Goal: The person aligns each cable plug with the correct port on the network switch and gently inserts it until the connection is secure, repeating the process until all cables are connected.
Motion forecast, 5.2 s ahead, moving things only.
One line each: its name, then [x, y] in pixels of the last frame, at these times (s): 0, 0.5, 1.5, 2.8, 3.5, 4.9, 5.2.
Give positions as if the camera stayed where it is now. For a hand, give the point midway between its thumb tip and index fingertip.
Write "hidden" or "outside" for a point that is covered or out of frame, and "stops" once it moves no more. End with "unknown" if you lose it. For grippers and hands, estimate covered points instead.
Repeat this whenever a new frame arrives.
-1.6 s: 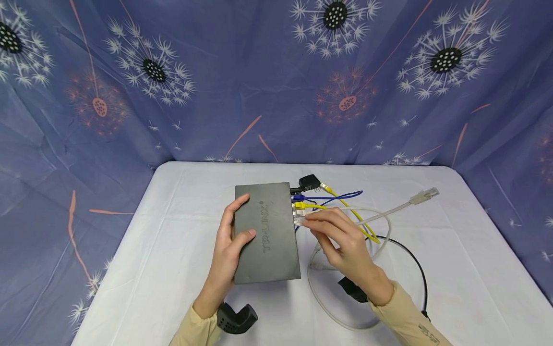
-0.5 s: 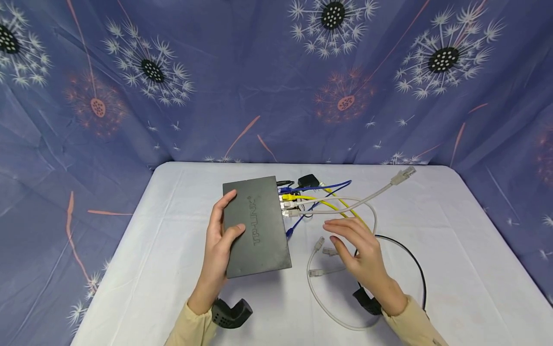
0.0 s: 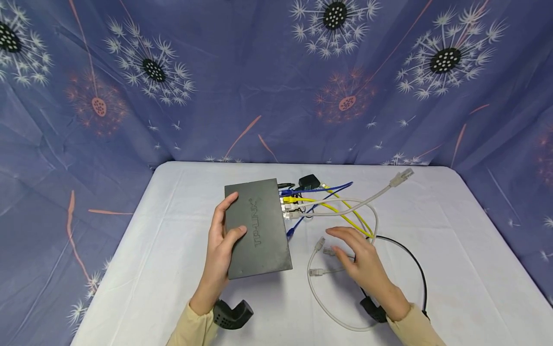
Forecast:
gray TP-Link network switch: [257, 228] [259, 230] [261, 231] [262, 231] [264, 234] [268, 235] [270, 235]
gray ethernet cable: [356, 207] [358, 208] [359, 211] [358, 211] [361, 216] [379, 212] [379, 214]
white ethernet cable: [356, 329] [356, 329] [356, 329] [352, 332] [349, 316] [359, 296] [363, 303]
left hand: [244, 210] [247, 212] [248, 214] [250, 215] [252, 216] stops
right hand: [334, 240] [338, 249] [339, 251] [332, 255] [331, 246] [336, 225] [329, 234]

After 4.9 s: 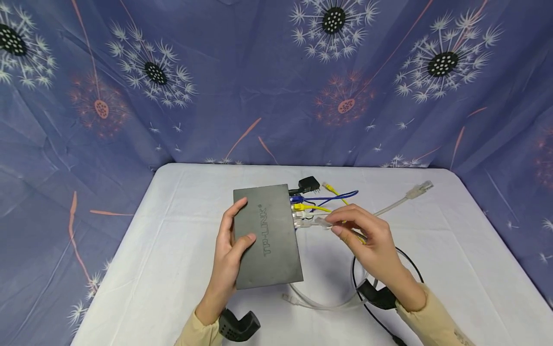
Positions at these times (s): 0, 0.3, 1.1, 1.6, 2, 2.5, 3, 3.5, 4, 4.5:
white ethernet cable: [356, 294] [360, 301] [393, 313] [403, 303] [403, 299] [403, 296] stops
right hand: [334, 226] [328, 234] [337, 227] [323, 231] [320, 232] [316, 231] [315, 230] stops

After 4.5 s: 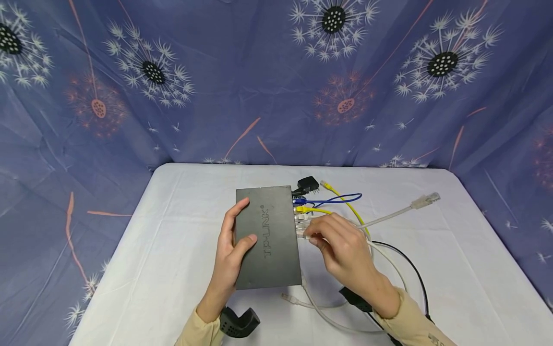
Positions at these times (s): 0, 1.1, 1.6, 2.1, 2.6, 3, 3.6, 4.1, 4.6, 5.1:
gray TP-Link network switch: [269, 236] [269, 237] [270, 236] [269, 235] [270, 235] [270, 237] [272, 237] [269, 233] [253, 224] [243, 225]
gray ethernet cable: [374, 222] [374, 221] [373, 222] [374, 222] [374, 221] [379, 226] [378, 224] [373, 219] [350, 205] [343, 207]
white ethernet cable: [406, 297] [403, 297] [404, 297] [403, 294] [403, 295] [404, 295] [404, 295] [402, 293] [379, 279] [380, 289]
left hand: [256, 218] [257, 217] [260, 217] [257, 214] [258, 214] [259, 215] [261, 216] [258, 213] [239, 206] [229, 207]
right hand: [313, 235] [309, 235] [311, 234] [313, 234] [316, 236] [317, 240] [319, 239] [315, 236] [348, 227] [389, 222]

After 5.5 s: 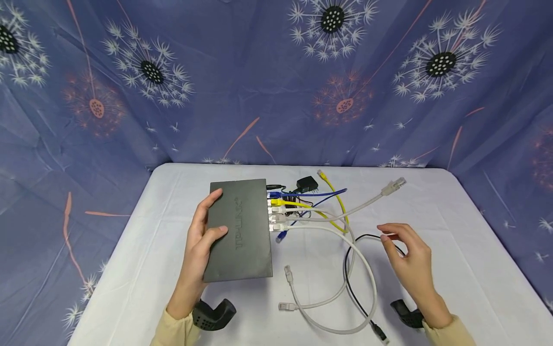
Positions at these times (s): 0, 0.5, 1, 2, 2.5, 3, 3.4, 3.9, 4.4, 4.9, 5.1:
gray TP-Link network switch: [240, 230] [240, 233] [244, 233] [243, 236] [245, 236] [244, 235] [245, 235] [248, 234] [258, 234] stops
gray ethernet cable: [345, 213] [346, 219] [348, 220] [345, 220] [346, 220] [341, 215] [341, 216] [340, 219] [353, 218] [356, 214] [355, 213]
white ethernet cable: [375, 298] [376, 301] [378, 301] [376, 301] [375, 304] [373, 299] [374, 299] [374, 298] [382, 299] [385, 288] [386, 287]
black ethernet cable: [393, 243] [393, 243] [389, 242] [394, 233] [424, 223] [467, 218] [495, 215] [529, 199] [490, 206] [415, 220] hidden
left hand: [226, 210] [227, 212] [231, 213] [230, 215] [232, 216] [231, 215] [232, 216] [236, 217] [246, 217] stops
right hand: [386, 233] [373, 239] [365, 241] [378, 237] [410, 219] [449, 209] [477, 203] [515, 185] unknown

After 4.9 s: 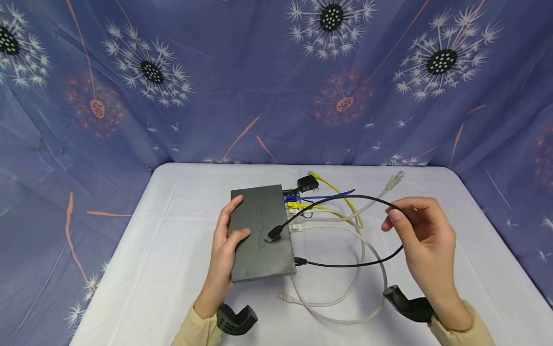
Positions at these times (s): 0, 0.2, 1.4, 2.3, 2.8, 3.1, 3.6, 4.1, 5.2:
white ethernet cable: [385, 286] [386, 286] [389, 278] [354, 270] [388, 262] [388, 269] [387, 271] [387, 272] [386, 276]
black ethernet cable: [406, 219] [384, 226] [355, 253] [363, 243] [351, 243] [358, 238] [354, 244] [353, 247] [369, 237]
left hand: [248, 214] [248, 213] [259, 216] [245, 208] [240, 205] [239, 206] [240, 207] stops
right hand: [398, 210] [382, 218] [303, 244] [333, 236] [327, 241] [324, 241] [319, 242] [311, 244] [309, 247]

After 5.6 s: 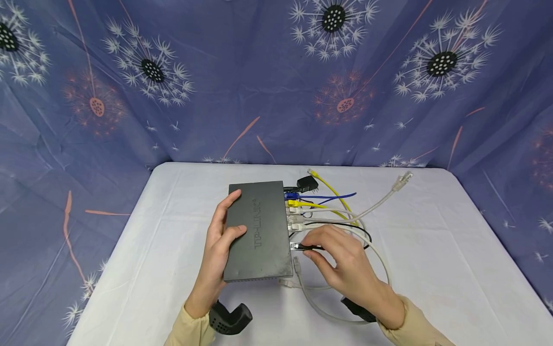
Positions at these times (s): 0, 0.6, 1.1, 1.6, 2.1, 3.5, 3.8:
gray TP-Link network switch: [258, 230] [263, 232] [265, 232] [266, 228] [292, 215] [274, 220] [269, 229]
gray ethernet cable: [360, 214] [369, 218] [370, 217] [369, 215] [396, 207] [369, 204] [361, 216]
white ethernet cable: [388, 278] [391, 281] [393, 283] [392, 280] [419, 270] [381, 275] [368, 300]
black ethernet cable: [370, 239] [371, 239] [373, 239] [370, 238] [394, 231] [366, 230] [364, 235]
left hand: [246, 209] [250, 209] [255, 211] [255, 207] [278, 194] [263, 202] [259, 212]
right hand: [308, 249] [307, 252] [309, 253] [309, 249] [337, 238] [353, 226] [358, 226]

